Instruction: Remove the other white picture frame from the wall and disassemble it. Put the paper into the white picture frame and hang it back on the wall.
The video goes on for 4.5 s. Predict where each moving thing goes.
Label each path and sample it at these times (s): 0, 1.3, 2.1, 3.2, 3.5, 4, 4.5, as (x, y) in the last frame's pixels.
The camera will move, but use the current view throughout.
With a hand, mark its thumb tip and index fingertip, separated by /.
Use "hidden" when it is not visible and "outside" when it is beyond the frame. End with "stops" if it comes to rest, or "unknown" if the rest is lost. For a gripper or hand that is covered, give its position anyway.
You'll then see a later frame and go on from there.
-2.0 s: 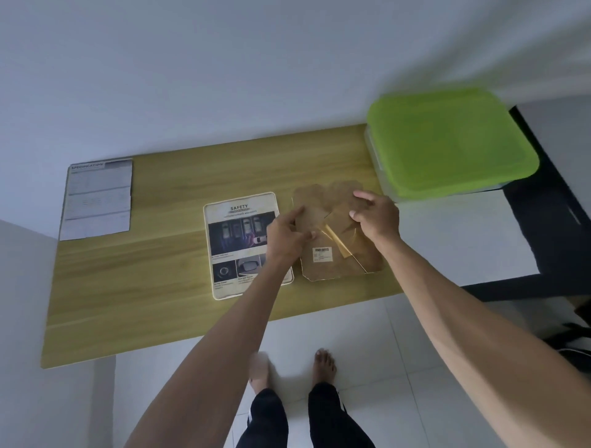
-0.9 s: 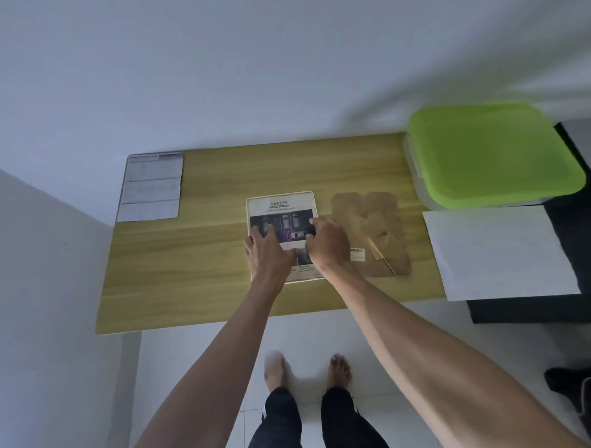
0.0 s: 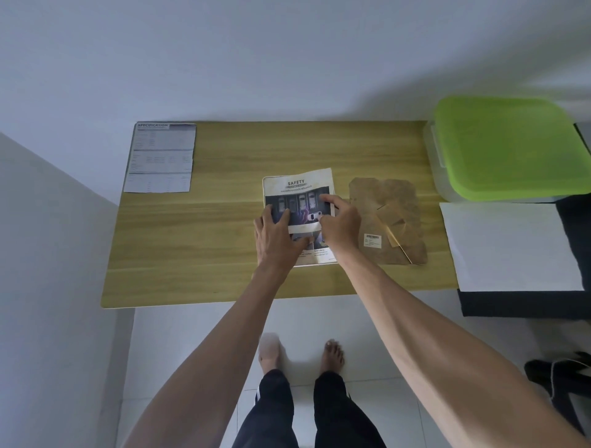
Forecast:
safety car leaflet: (300, 216) (450, 259) (459, 248) (476, 244) stops
specification sheet with truck picture: (161, 157) (161, 157) (161, 157) (170, 156) (169, 159) (212, 165) (300, 212)
left hand: (311, 236)/(286, 211) (449, 262)/(429, 236) (459, 241)/(455, 229) (144, 166)/(123, 155) (141, 178)/(126, 159) (174, 180)/(170, 158) (271, 222)/(270, 205)
right hand: (325, 221)/(320, 200) (497, 258)/(500, 235) (507, 239)/(505, 224) (188, 167)/(194, 152) (171, 167)/(177, 150) (236, 172)/(229, 150) (333, 217)/(328, 193)

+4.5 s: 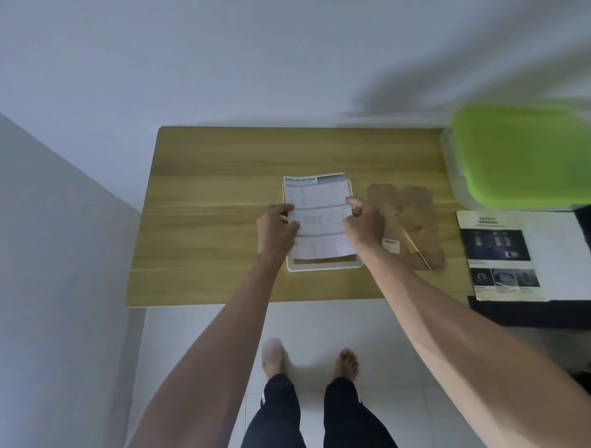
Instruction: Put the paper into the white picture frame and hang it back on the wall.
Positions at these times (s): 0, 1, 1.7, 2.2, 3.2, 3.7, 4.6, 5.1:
brown frame backing board: (406, 226) (406, 226) (404, 224) (391, 205) (320, 224) (320, 223) (320, 222) (323, 216)
left hand: (293, 226)/(292, 209) (329, 225)/(323, 213) (408, 232)/(388, 209) (380, 205)/(366, 183) (310, 226)/(294, 209) (310, 227)/(297, 215) (303, 259)/(292, 209) (309, 255)/(295, 219)
right hand: (355, 222)/(349, 199) (376, 223)/(375, 206) (434, 229)/(442, 213) (413, 210)/(424, 189) (344, 224)/(349, 208) (339, 223)/(349, 204) (348, 253)/(353, 207) (351, 240)/(357, 204)

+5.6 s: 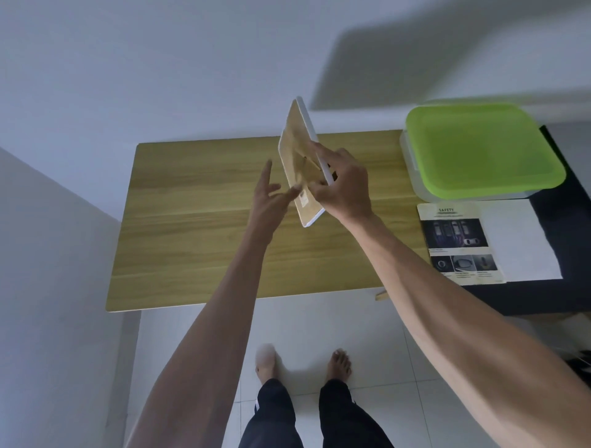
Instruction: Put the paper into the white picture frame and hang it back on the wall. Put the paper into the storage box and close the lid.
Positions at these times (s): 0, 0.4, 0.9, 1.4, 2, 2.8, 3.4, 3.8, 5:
small white picture frame: (306, 162) (296, 139) (293, 145) (322, 84) outside hidden hidden hidden hidden
specification sheet with truck picture: hidden hidden (293, 145) (322, 84) outside hidden hidden hidden hidden
left hand: (305, 187)/(272, 161) (317, 152)/(298, 115) (259, 168)/(255, 133) (279, 111)/(269, 54) outside unknown
right hand: (316, 184)/(313, 142) (305, 175)/(320, 114) (347, 156)/(345, 134) (378, 90)/(376, 48) outside unknown

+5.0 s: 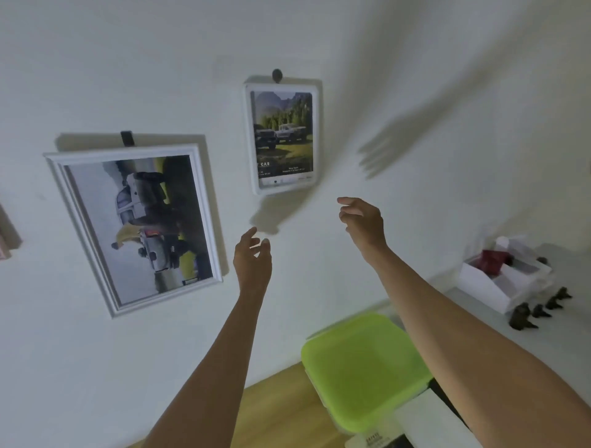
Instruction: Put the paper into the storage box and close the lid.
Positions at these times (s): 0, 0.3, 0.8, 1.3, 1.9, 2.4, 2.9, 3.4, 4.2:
safety car leaflet: (380, 438) (380, 438) (380, 438) (380, 438) (380, 438) (380, 438) (380, 438) (380, 438) outside
green storage box lid: (367, 369) (367, 369) (366, 368) (367, 371) (311, 384) outside outside outside outside
blank white paper sheet: (432, 423) (432, 423) (432, 423) (432, 423) (432, 423) (432, 423) (432, 423) (432, 423) outside
left hand: (262, 242)/(256, 228) (296, 312)/(295, 305) (340, 368)/(314, 363) (346, 375)/(317, 363) (286, 400)/(253, 391) outside outside outside outside
right hand: (344, 218)/(337, 203) (374, 280)/(365, 267) (410, 344)/(407, 333) (407, 352)/(412, 337) (358, 365)/(361, 336) outside/(296, 440) outside (408, 410)/(395, 399) outside/(445, 423)

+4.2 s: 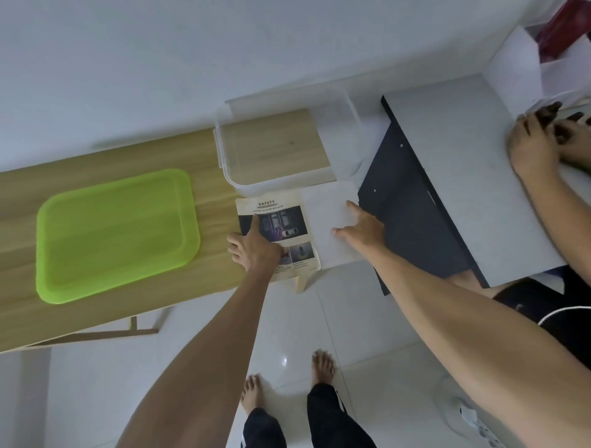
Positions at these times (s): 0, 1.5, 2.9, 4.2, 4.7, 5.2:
safety car leaflet: (279, 233) (251, 134) (264, 149) stops
green storage box lid: (117, 235) (117, 235) (117, 235) (113, 204) (244, 136) (292, 135)
blank white paper sheet: (321, 226) (315, 136) (332, 142) (332, 142) hidden hidden
left hand: (283, 251)/(256, 217) (238, 151)/(229, 117) (172, 149)/(159, 143) (41, 227)/(8, 209) (185, 154)/(158, 120) (251, 142)/(222, 121)
right hand: (332, 227)/(349, 202) (337, 133)/(347, 99) (253, 130)/(255, 117) (147, 193)/(162, 161) (295, 129)/(308, 103) (342, 123)/(350, 104)

